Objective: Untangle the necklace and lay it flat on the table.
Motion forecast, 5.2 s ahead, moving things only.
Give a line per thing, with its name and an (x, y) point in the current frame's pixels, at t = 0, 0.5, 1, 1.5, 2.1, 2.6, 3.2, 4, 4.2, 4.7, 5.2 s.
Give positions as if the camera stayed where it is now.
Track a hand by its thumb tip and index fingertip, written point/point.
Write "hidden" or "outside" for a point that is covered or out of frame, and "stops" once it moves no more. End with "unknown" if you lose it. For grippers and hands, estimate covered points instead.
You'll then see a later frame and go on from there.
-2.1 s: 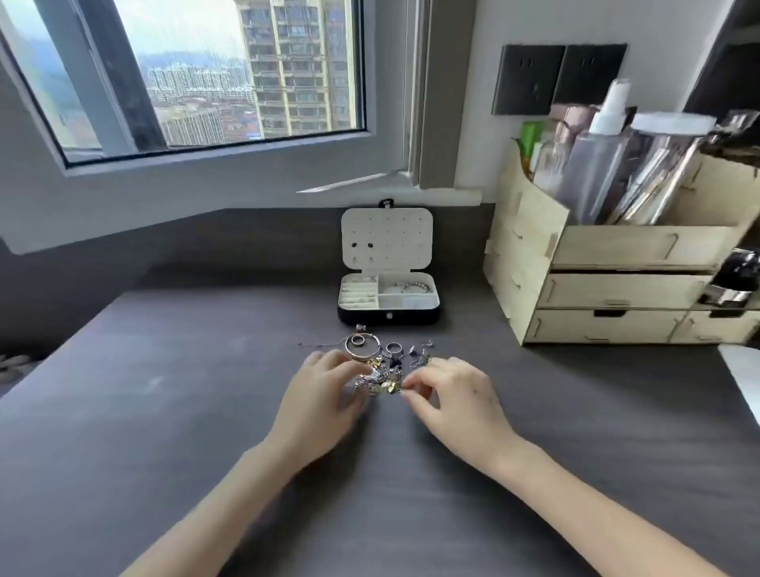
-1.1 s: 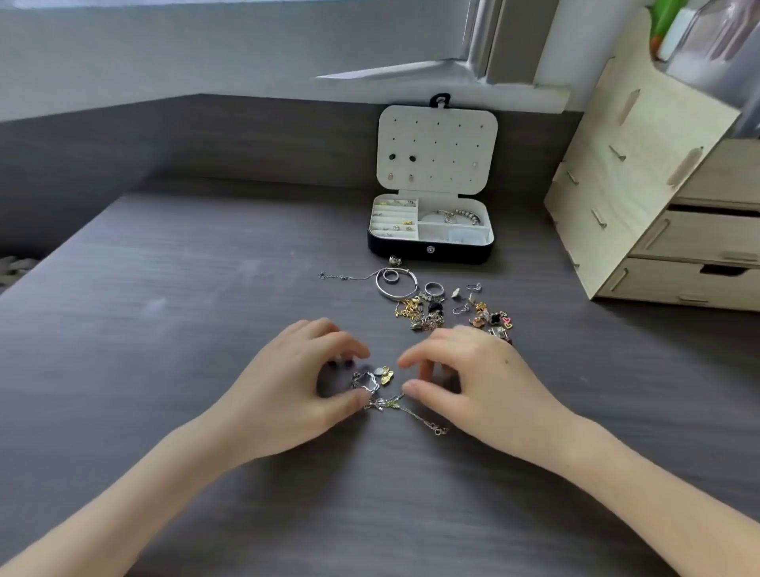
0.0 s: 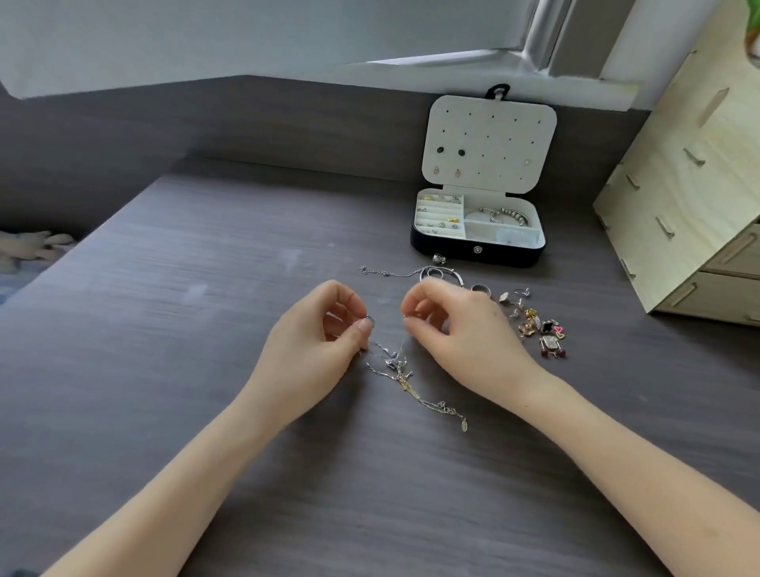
tangled silver and gold pendant necklaces: (400, 372) (391, 360) (394, 386) (405, 396) (413, 395) (407, 398) (402, 397) (400, 393) (403, 392) (430, 396) (425, 400)
left hand: (372, 318)/(365, 319) (358, 332)/(360, 327) (342, 386)/(382, 382) (336, 384)/(373, 392) (345, 391)/(409, 390) (339, 385)/(400, 388) (387, 380)/(400, 352) (347, 355)/(343, 347) (340, 358)/(367, 354) (351, 362)/(387, 366) (367, 371)/(418, 393)
right hand: (405, 320)/(404, 315) (404, 390)/(425, 394) (404, 384)/(423, 393) (430, 400)/(411, 368) (428, 361)/(424, 368) (403, 350)/(389, 336) (412, 386)/(410, 366) (390, 322)/(391, 319) (448, 348)/(442, 338) (484, 402)/(491, 402) (402, 348)/(400, 327)

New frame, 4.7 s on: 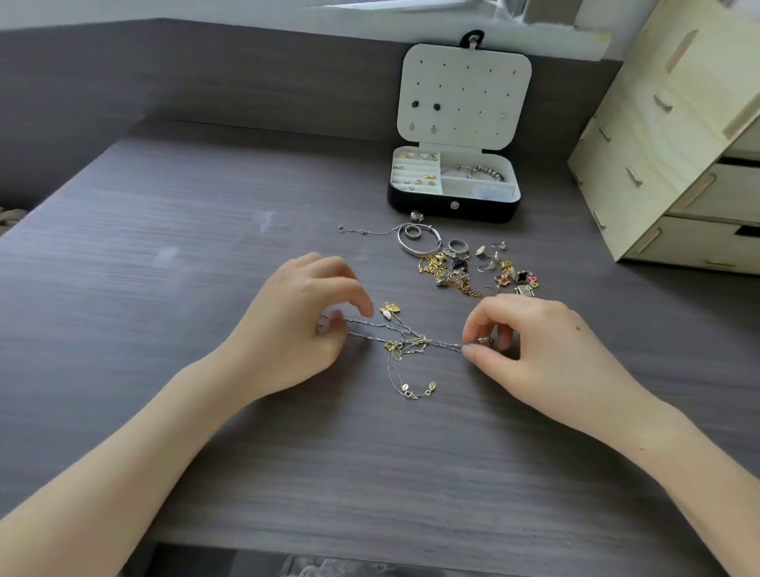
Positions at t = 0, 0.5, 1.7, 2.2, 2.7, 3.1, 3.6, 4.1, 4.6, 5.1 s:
tangled silver and gold pendant necklaces: (410, 344) (405, 348) (373, 325) (365, 319) (368, 324) (367, 323) (367, 328) (362, 326) (363, 321) (379, 314)
left hand: (330, 315)/(367, 318) (346, 323)/(398, 343) (335, 339)/(371, 307) (334, 332)/(351, 308) (346, 329)/(343, 333) (348, 327)/(343, 330) (365, 332)/(346, 324) (340, 284)/(342, 295) (307, 266)/(307, 273) (343, 318)/(375, 332)
right hand: (461, 346)/(468, 345) (381, 299)/(379, 281) (385, 274)/(396, 271) (358, 361)/(383, 346) (348, 300)/(344, 298) (366, 289)/(369, 294) (359, 285)/(360, 291) (344, 276)/(337, 270) (380, 299)/(387, 302) (378, 269)/(382, 272)

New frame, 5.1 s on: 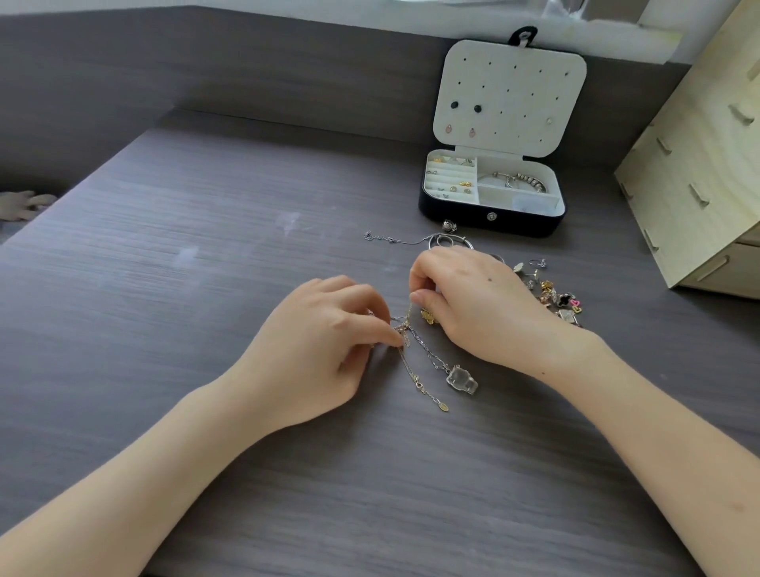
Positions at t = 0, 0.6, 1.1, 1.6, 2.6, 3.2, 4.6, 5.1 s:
tangled silver and gold pendant necklaces: (407, 333) (396, 349) (399, 351) (412, 363) (413, 363) (411, 359) (444, 360) (442, 359)
left hand: (369, 337)/(401, 352) (321, 331)/(372, 360) (378, 336)/(394, 345) (409, 345)/(405, 354) (371, 338)/(415, 354) (380, 333)/(414, 359) (429, 330)/(455, 333) (433, 334)/(448, 327)
right hand: (408, 284)/(412, 287) (415, 338)/(428, 323) (415, 352)/(425, 350) (431, 346)/(440, 343) (408, 330)/(422, 327) (420, 332)/(427, 325) (485, 341)/(459, 351) (474, 348)/(463, 354)

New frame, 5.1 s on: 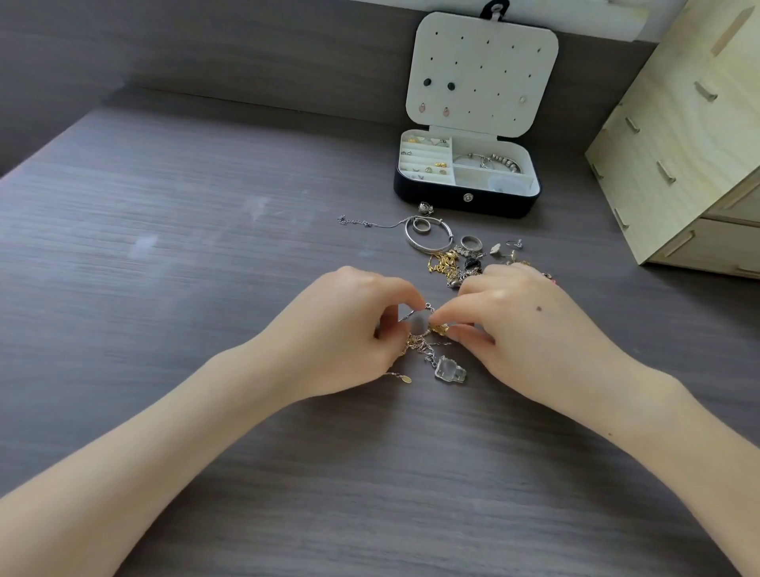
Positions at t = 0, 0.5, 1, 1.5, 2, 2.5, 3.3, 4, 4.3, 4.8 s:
tangled silver and gold pendant necklaces: (422, 344) (417, 347) (409, 350) (410, 364) (404, 381) (394, 350) (393, 348) (379, 355) (376, 356) (374, 357)
left hand: (412, 318)/(427, 311) (402, 337)/(415, 331) (409, 350)/(415, 318) (389, 354)/(413, 314) (374, 366)/(401, 297) (356, 299)/(342, 283) (358, 372)/(385, 352) (361, 337)/(368, 342) (343, 315)/(355, 322) (360, 354)/(364, 345)
right hand: (454, 331)/(443, 338) (430, 321)/(429, 320) (435, 288)/(437, 283) (474, 378)/(483, 358) (470, 438)/(472, 437) (425, 369)/(431, 352) (405, 371)/(421, 352) (390, 394)/(362, 399) (400, 398)/(357, 411) (384, 350)/(393, 347)

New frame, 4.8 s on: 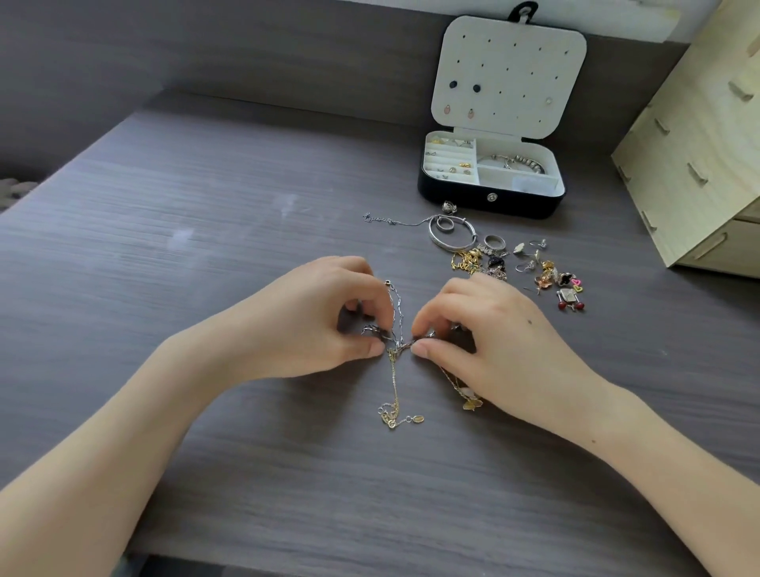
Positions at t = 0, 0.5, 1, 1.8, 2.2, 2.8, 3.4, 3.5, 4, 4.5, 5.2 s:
tangled silver and gold pendant necklaces: (398, 350) (417, 325) (413, 332) (424, 338) (424, 339) (426, 342) (417, 296) (416, 300) (412, 302) (415, 314) (416, 339)
left hand: (385, 347)/(389, 337) (391, 307)/(389, 313) (404, 302)/(398, 307) (443, 332)/(431, 335) (414, 319)/(415, 341) (377, 286)/(380, 305) (305, 257)/(289, 288) (292, 251)/(277, 281) (312, 217)/(315, 245) (357, 233)/(337, 241) (371, 223)/(367, 305)
right hand: (408, 342)/(417, 340) (435, 316)/(439, 324) (425, 326)/(429, 335) (435, 326)/(441, 336) (440, 336)/(453, 342) (461, 340)/(470, 339) (466, 294)/(473, 307) (461, 300)/(469, 313) (455, 305)/(466, 319) (462, 319)/(472, 332) (456, 356)/(477, 372)

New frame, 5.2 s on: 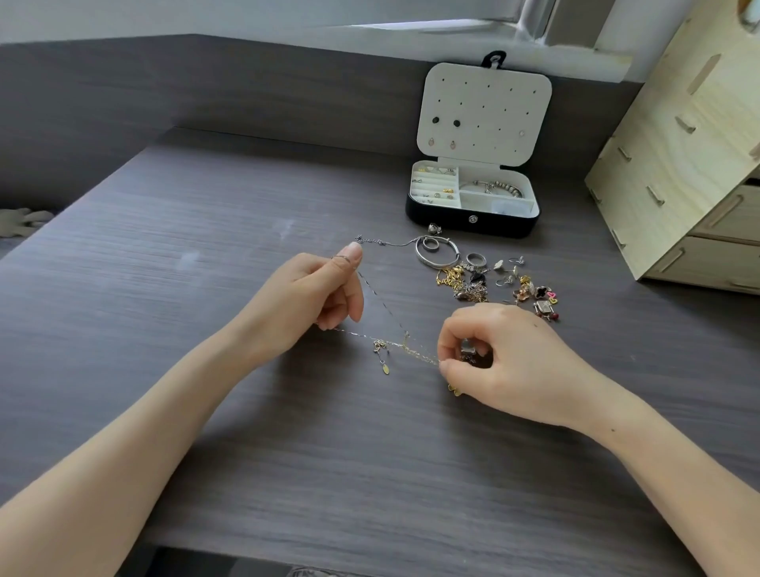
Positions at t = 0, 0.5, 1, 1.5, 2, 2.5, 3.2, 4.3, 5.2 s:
tangled silver and gold pendant necklaces: (401, 346) (396, 361) (389, 362) (415, 338) (417, 316) (424, 316) (381, 326) (409, 364) (415, 352)
left hand: (359, 243)/(357, 317) (387, 263)/(361, 328) (381, 247)/(354, 319) (375, 257)/(373, 329) (362, 264)/(371, 338) (381, 262)/(322, 311) (316, 214)/(290, 278) (386, 356)/(385, 354) (399, 329)/(391, 339)
right hand: (439, 362)/(456, 375) (415, 340)/(410, 347) (383, 361)/(363, 364) (403, 326)/(405, 329) (417, 288)/(443, 277) (409, 283)/(416, 292) (398, 346)/(399, 326) (411, 319)/(415, 328) (422, 362)/(439, 363)

